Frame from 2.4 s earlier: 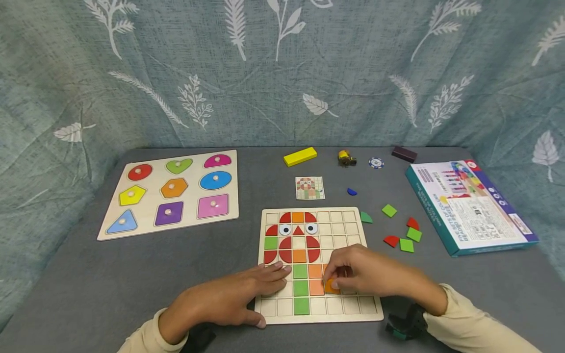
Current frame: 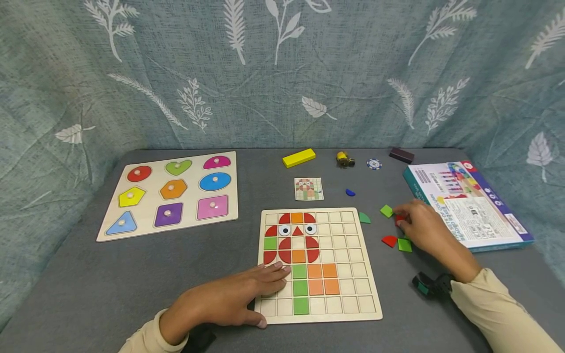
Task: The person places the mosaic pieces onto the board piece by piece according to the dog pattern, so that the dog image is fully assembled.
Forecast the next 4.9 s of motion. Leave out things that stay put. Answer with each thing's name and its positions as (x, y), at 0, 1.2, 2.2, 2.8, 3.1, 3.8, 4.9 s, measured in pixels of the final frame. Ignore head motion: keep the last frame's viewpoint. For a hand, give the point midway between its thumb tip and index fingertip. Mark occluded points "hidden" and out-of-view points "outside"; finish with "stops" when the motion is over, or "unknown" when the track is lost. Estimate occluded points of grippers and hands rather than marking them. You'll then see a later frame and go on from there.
red quarter-circle tile: hidden (350, 212) (323, 228) stops
green square tile: (387, 211) (387, 211) (387, 211) hidden hidden (385, 210) (326, 242)
right hand: (382, 217) (333, 210) (309, 226) (338, 215) (366, 206) (367, 208) (313, 235)

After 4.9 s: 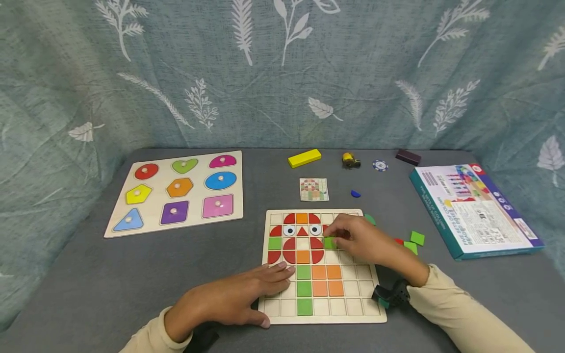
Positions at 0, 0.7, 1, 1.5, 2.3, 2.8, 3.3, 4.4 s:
red quarter-circle tile: (399, 241) (399, 241) (399, 241) (399, 241) (389, 235) (368, 229) (346, 238) (331, 255)
right hand: (317, 236) (320, 233) (343, 228) (374, 234) (369, 235) (349, 230) (327, 237) (317, 252)

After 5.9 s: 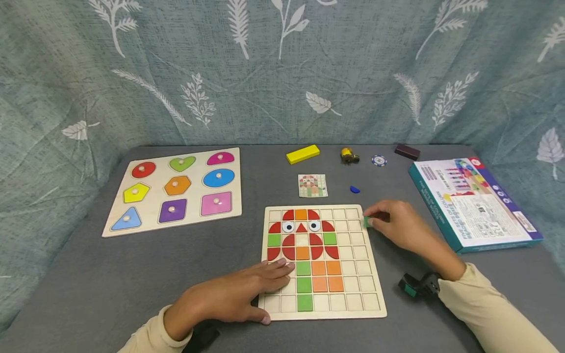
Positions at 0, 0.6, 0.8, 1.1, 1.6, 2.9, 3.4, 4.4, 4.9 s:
teal quarter-circle tile: (366, 222) (348, 265) stops
green square tile: (410, 243) (410, 243) (410, 243) (410, 243) (410, 243) (405, 244) (379, 257) (351, 284) (351, 284)
right hand: (353, 219) (332, 259) (332, 260) (332, 261) (335, 254) (385, 242) (362, 251) (345, 256) (385, 231)

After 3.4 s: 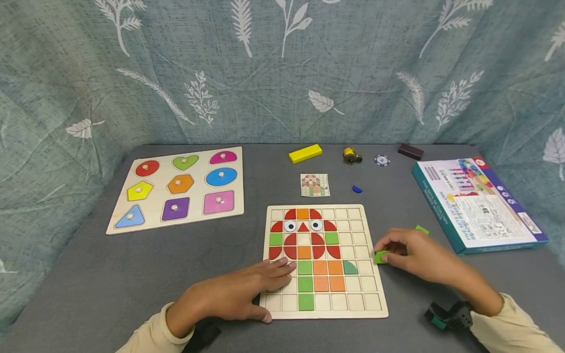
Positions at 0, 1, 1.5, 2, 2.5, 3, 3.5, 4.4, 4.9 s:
green square tile: (381, 257) (353, 283) stops
green square tile: (422, 229) (422, 229) (420, 234) (415, 232) (400, 240) (400, 241) (377, 257) (356, 302) (356, 302)
right hand: (364, 251) (347, 256) (387, 231) (395, 228) (393, 229) (382, 237) (360, 250) (339, 291) (336, 255)

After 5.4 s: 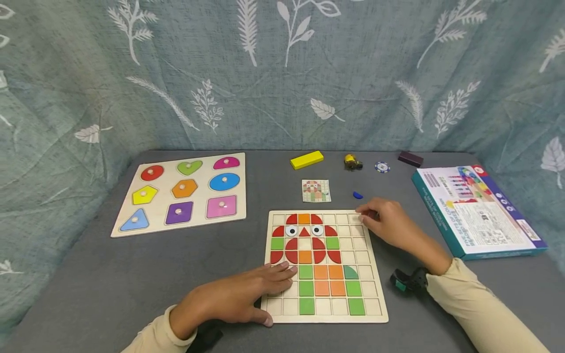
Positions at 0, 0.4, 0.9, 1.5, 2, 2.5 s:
small blue semicircle tile: (358, 195) (357, 195) (358, 198) (363, 220) (365, 256) (364, 274)
right hand: (345, 214) (347, 196) (346, 197) (350, 217) (352, 252) (351, 270)

